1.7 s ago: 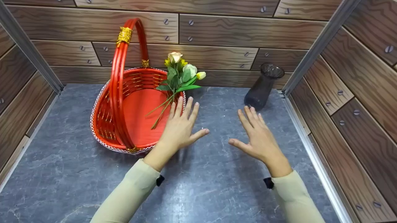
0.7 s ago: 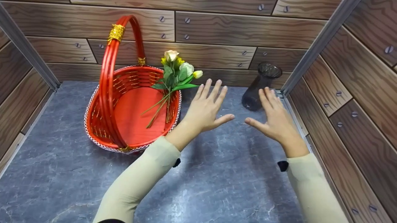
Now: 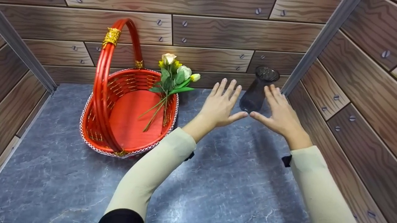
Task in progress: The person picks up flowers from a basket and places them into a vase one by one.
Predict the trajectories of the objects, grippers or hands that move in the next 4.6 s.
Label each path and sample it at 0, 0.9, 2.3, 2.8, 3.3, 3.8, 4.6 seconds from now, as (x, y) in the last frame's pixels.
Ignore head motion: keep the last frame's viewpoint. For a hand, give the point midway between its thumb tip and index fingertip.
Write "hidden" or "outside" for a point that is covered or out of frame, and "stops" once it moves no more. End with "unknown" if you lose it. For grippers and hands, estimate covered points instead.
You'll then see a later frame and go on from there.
dark glass vase: (258, 90) (258, 90) (259, 90) (259, 89) (253, 90) (244, 93) (232, 98)

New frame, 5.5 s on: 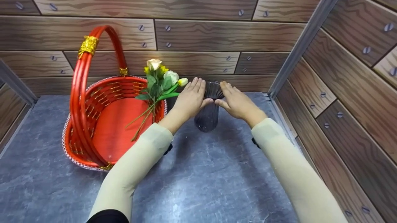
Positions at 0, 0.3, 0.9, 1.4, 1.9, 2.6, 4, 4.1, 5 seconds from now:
dark glass vase: (209, 108) (205, 111) (199, 116) (195, 118) stops
right hand: (223, 96) (220, 97) (213, 102) (209, 104) (209, 104) unknown

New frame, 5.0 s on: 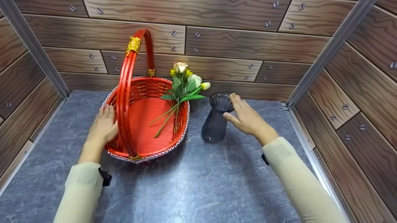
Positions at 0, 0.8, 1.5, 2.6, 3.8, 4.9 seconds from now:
peach rose with stem: (178, 92) (178, 92) (178, 92) (178, 92) (163, 101) (157, 108)
right hand: (232, 107) (227, 104) (192, 112) (185, 107) (170, 116) (163, 121)

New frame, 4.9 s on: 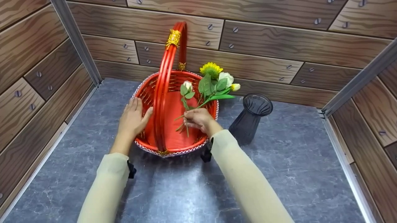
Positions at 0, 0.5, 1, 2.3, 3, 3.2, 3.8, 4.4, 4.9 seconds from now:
peach rose with stem: (186, 104) (193, 94) (207, 87) (262, 73) (278, 57) (269, 63) (255, 70) (250, 77) (251, 82)
right hand: (191, 117) (195, 111) (207, 107) (255, 95) (270, 84) (265, 88) (259, 92) (257, 97) (259, 103)

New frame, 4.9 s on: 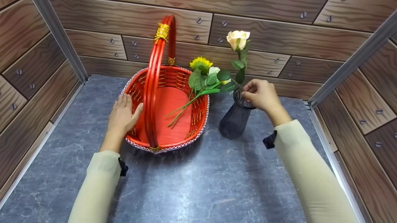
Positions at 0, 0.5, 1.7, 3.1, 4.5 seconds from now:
peach rose with stem: (240, 76) (241, 92) (238, 89) stops
right hand: (249, 96) (254, 96) (222, 95) (200, 108) (200, 104)

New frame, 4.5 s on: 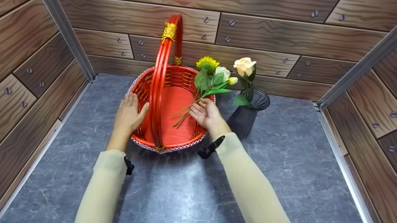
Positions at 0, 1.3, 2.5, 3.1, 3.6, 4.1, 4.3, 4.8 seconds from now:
right hand: (205, 104) (201, 102) (201, 101) (199, 99) (201, 100) (205, 102) stops

